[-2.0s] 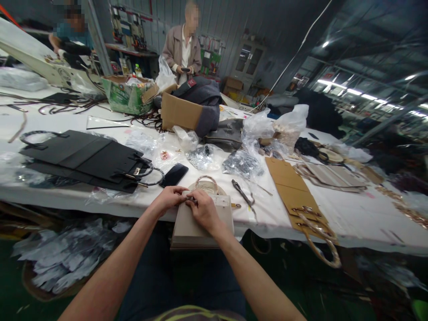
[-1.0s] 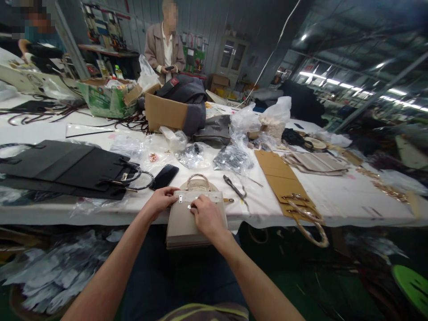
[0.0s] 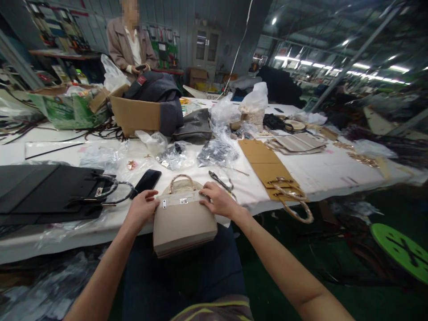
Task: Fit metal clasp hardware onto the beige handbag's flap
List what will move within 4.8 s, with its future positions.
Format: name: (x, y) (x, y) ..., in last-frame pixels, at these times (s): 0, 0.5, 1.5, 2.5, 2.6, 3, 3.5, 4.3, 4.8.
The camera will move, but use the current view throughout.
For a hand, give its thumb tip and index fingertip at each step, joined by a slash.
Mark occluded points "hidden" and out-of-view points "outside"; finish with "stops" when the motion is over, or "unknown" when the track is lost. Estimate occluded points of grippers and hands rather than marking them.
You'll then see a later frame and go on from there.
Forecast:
dark metal pliers: (220, 182) (220, 182) (220, 182) (220, 182) (220, 182) (220, 182) (216, 175) (211, 186) (209, 187)
left hand: (160, 200)/(158, 194) (196, 199)/(199, 190) (196, 199)/(199, 190) (196, 199)/(200, 190) (196, 199)/(200, 190) (196, 199)/(199, 190) (196, 199)/(199, 189) (197, 199)/(199, 190) (198, 196)/(199, 191)
right hand: (201, 202)/(198, 197) (203, 199)/(200, 198) (202, 196)/(199, 194) (203, 199)/(197, 194) (203, 199)/(197, 195) (203, 198)/(198, 195) (210, 178)/(212, 174) (205, 171)/(210, 186) (200, 171)/(206, 185)

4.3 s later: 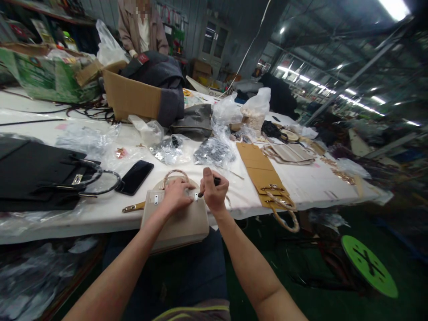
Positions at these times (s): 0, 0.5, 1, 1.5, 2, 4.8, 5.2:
beige handbag: (175, 218) (175, 217) (176, 216) (175, 218) (176, 220) (171, 207) (174, 219)
left hand: (190, 198)/(194, 189) (192, 195)/(194, 190) (193, 193)/(193, 190) (191, 196)/(193, 190) (192, 196)/(193, 190) (132, 200)/(134, 191) (148, 197)/(144, 196)
right hand: (207, 171)/(209, 187) (201, 170)/(204, 186) (198, 175)/(203, 192) (201, 165)/(206, 181) (204, 155)/(210, 173) (194, 172)/(195, 170) (199, 166)/(198, 183)

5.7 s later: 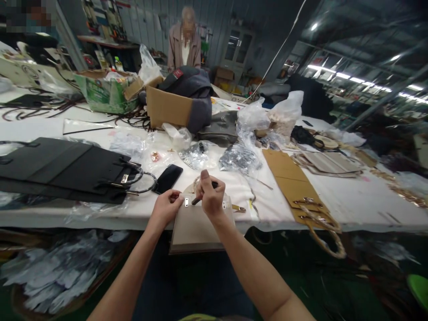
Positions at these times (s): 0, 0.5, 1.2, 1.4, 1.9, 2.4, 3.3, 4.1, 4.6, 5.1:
dark metal pliers: (204, 193) (192, 197) (191, 195) (190, 195) (190, 193) (195, 192) (188, 189) (190, 193) (191, 184) (187, 196)
left hand: (185, 198)/(183, 196) (184, 198)/(183, 198) (182, 206)/(183, 204) (182, 205)/(181, 206) (182, 202)/(177, 208) (184, 203)/(182, 208) (186, 203)/(183, 208) (184, 203)/(185, 205) (184, 202)/(186, 199) (183, 203)/(185, 204)
right hand: (204, 172)/(203, 193) (191, 178)/(192, 197) (190, 174)/(191, 193) (188, 177)/(190, 196) (185, 180)/(187, 199) (197, 164)/(201, 183) (184, 155)/(192, 172) (188, 164)/(194, 183) (188, 152)/(195, 169) (184, 174)/(191, 193)

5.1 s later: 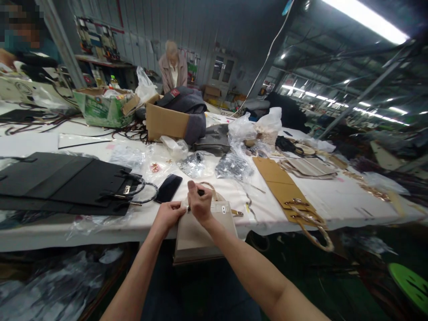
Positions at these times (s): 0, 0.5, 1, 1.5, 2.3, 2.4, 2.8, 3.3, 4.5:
beige handbag: (204, 230) (205, 228) (205, 229) (206, 230) (209, 212) (208, 214) (211, 227) (207, 229) (206, 223)
dark metal pliers: (195, 200) (195, 199) (237, 185) (243, 187) (246, 191) stops
left hand: (188, 209)/(189, 211) (188, 209)/(186, 213) (190, 208)/(185, 203) (190, 208)/(185, 202) (191, 207)/(190, 203) (191, 207)/(190, 202) (193, 207)/(189, 201) (189, 207)/(184, 202) (182, 205)/(175, 204)
right hand: (192, 180)/(197, 198) (190, 182)/(196, 200) (237, 158)/(242, 172) (237, 187)/(238, 185) unknown

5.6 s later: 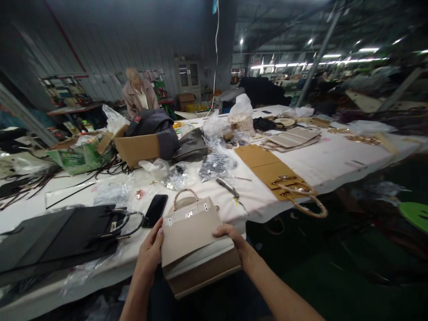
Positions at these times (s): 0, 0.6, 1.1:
left hand: (163, 227)/(162, 221) (146, 244)/(163, 237) (159, 246)/(166, 237)
right hand: (216, 235)/(202, 233) (210, 239)/(198, 230) (212, 228)/(198, 225)

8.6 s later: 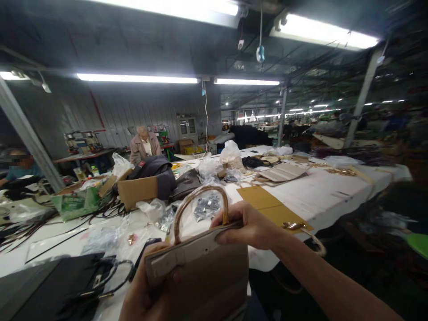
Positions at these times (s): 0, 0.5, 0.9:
beige handbag: (201, 278) (200, 305) (196, 302)
right hand: (218, 247)/(211, 235) (217, 279)/(206, 270) (222, 318)/(205, 282)

